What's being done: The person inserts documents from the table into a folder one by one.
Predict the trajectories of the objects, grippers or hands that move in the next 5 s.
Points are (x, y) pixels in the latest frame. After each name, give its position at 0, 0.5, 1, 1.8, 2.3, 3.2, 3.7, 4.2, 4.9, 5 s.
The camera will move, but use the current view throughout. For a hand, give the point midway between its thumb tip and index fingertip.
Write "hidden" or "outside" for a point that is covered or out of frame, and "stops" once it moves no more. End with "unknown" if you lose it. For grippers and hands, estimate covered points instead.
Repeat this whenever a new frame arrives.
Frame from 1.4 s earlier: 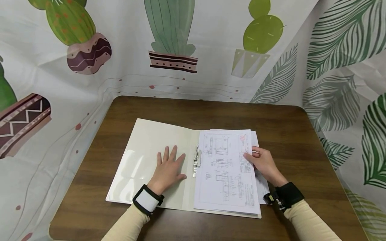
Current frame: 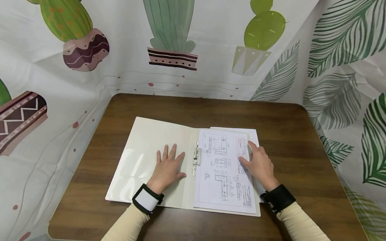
white technical drawing sheet: (253, 137) (253, 137) (253, 137) (253, 137) (253, 137) (253, 137) (260, 168) (259, 166) (267, 149) (274, 145)
right hand: (241, 150) (239, 154) (246, 148) (253, 132) (248, 136) (249, 137) (250, 134) (251, 138) (286, 124) (294, 121)

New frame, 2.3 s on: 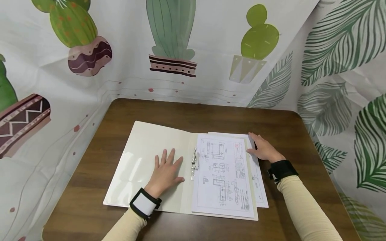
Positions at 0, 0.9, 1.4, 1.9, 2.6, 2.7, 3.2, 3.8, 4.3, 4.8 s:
white technical drawing sheet: (258, 174) (258, 174) (257, 170) (256, 168) (263, 152) (270, 149) (288, 139) (287, 136) (261, 154) (240, 166)
right hand: (245, 141) (246, 142) (247, 139) (248, 143) (281, 129) (289, 127) (315, 120) (316, 119) (283, 130) (256, 139)

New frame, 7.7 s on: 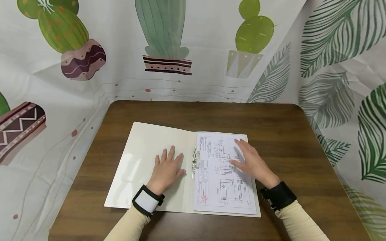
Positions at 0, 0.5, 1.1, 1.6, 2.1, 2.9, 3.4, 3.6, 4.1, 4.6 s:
left hand: (180, 163) (185, 150) (192, 149) (193, 148) (193, 163) (194, 163) (195, 166) (194, 165) (192, 166) (98, 138)
right hand: (231, 151) (224, 166) stops

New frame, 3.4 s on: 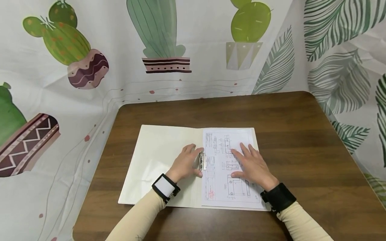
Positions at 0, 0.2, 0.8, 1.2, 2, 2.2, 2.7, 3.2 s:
cream folder with metal clip: (195, 167) (195, 167) (195, 167) (195, 167) (194, 165) (200, 165) (228, 162) (234, 166)
left hand: (200, 162) (199, 162) (196, 162) (104, 140) (151, 140) (171, 134) (221, 146) (232, 156)

